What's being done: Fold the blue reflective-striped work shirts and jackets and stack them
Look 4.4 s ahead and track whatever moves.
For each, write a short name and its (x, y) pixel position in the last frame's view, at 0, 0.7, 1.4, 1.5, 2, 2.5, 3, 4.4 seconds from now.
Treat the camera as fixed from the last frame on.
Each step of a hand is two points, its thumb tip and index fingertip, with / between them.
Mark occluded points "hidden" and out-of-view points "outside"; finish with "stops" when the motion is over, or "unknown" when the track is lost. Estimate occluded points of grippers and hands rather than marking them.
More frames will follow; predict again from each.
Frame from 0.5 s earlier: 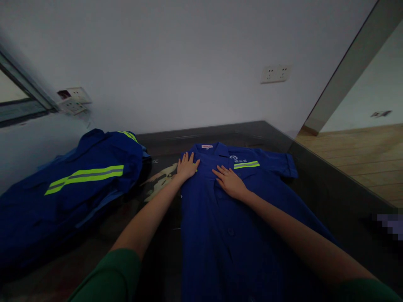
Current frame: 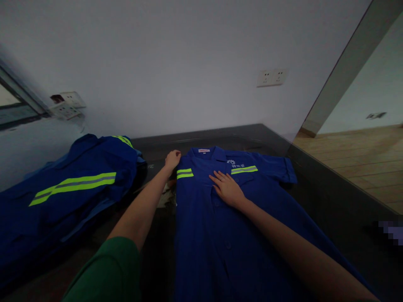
blue short-sleeved work shirt with reflective stripes: (225, 215) (225, 215) (231, 226) (231, 227) (233, 230) (237, 237) (238, 250) (241, 261)
left hand: (180, 154)/(180, 153) (187, 155)/(189, 153) (195, 183)/(193, 173) (191, 182)/(190, 173) (209, 231)/(209, 208) (209, 234)/(211, 215) outside outside
right hand: (213, 185)/(209, 176) (215, 184)/(211, 177) (206, 186)/(206, 183) (205, 187)/(206, 184) (208, 185)/(206, 182) (197, 196)/(194, 189) (195, 202)/(196, 187) (220, 272)/(211, 251)

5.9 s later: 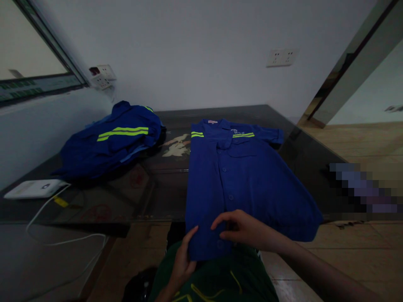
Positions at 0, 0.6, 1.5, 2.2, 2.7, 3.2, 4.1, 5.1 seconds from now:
blue short-sleeved work shirt with reflective stripes: (232, 178) (232, 178) (236, 178) (233, 180) (231, 179) (220, 180) (220, 174) (202, 174)
left hand: (195, 250)/(197, 227) (192, 247)/(197, 232) (211, 158)/(214, 151) (220, 155)/(220, 147) (214, 153)/(215, 146) (216, 146)/(217, 142) (246, 123)/(247, 121) (193, 132)/(193, 124)
right hand: (220, 238)/(211, 232) (225, 242)/(214, 232) (234, 251)/(220, 237) (291, 240)/(280, 244) (306, 219)/(307, 227) (292, 225)/(292, 219) (264, 207)/(258, 185) (227, 234)/(204, 212)

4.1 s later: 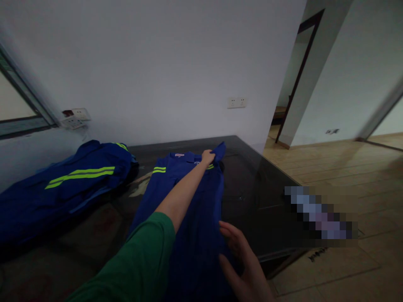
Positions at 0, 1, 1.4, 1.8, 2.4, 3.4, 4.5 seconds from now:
blue short-sleeved work shirt with reflective stripes: (186, 214) (165, 217) (167, 217) (167, 217) (166, 217) (166, 218) (179, 203)
left hand: (213, 155)/(215, 154) (163, 168)/(164, 159) (161, 179)/(160, 172) (170, 184)/(177, 177) (169, 180)/(174, 177) (176, 177)/(178, 175) (180, 178)/(182, 172)
right hand: (221, 255)/(215, 227) outside/(152, 277) outside/(146, 297) outside outside/(154, 300) (184, 263)/(174, 252) (183, 161)/(188, 157)

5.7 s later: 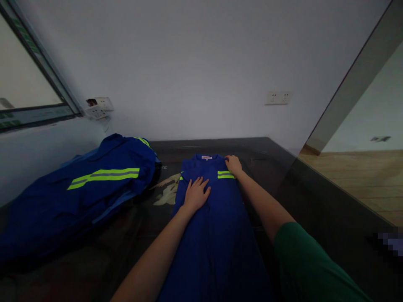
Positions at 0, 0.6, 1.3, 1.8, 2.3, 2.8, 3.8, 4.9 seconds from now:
blue short-sleeved work shirt with reflective stripes: (208, 218) (210, 215) (210, 216) (209, 218) (211, 227) (211, 228) (212, 235) (213, 254)
left hand: (210, 188)/(209, 181) (211, 187)/(211, 181) (209, 187)/(210, 182) (205, 187)/(209, 181) (210, 190)/(214, 183) (214, 203)/(215, 190) (224, 225)/(223, 208) outside
right hand: (226, 161)/(225, 158) (222, 159)/(224, 161) (223, 157)/(225, 156) (216, 166)/(218, 159) (215, 210)/(215, 195) (221, 188)/(223, 179) (224, 213)/(225, 196) outside

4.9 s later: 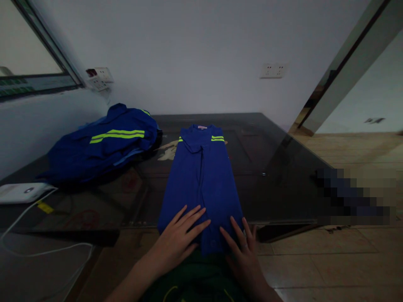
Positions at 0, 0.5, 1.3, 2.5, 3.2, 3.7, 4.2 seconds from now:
left hand: (192, 239)/(212, 222) (186, 245)/(214, 229) (203, 215)/(204, 195) (208, 201)/(211, 187) (211, 218)/(215, 199) (206, 245)/(219, 221) (161, 227)/(182, 222)
right hand: (231, 247)/(221, 230) (245, 251)/(231, 242) (246, 255)/(229, 248) (225, 187)/(217, 177) (196, 151)/(199, 146) (194, 150)/(196, 143) (259, 226)/(243, 220)

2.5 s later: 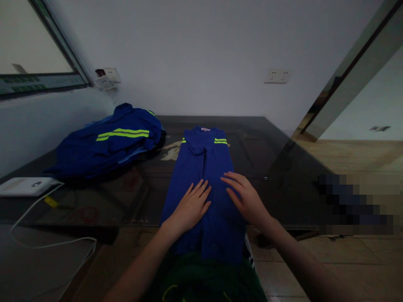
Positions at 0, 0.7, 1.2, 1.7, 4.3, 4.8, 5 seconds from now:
blue short-sleeved work shirt with reflective stripes: (204, 181) (204, 181) (204, 181) (204, 180) (207, 173) stops
left hand: (209, 202)/(212, 189) (212, 220)/(216, 201) (206, 247)/(220, 223) (162, 226)/(183, 223) (190, 143)/(189, 142) (183, 147)/(184, 149) (181, 150)/(181, 151)
right hand: (227, 189)/(219, 179) (199, 153)/(201, 148) (197, 152)/(199, 145) (260, 230)/(244, 223) (221, 140)/(222, 140) (226, 146)/(226, 137) (225, 150)/(226, 140)

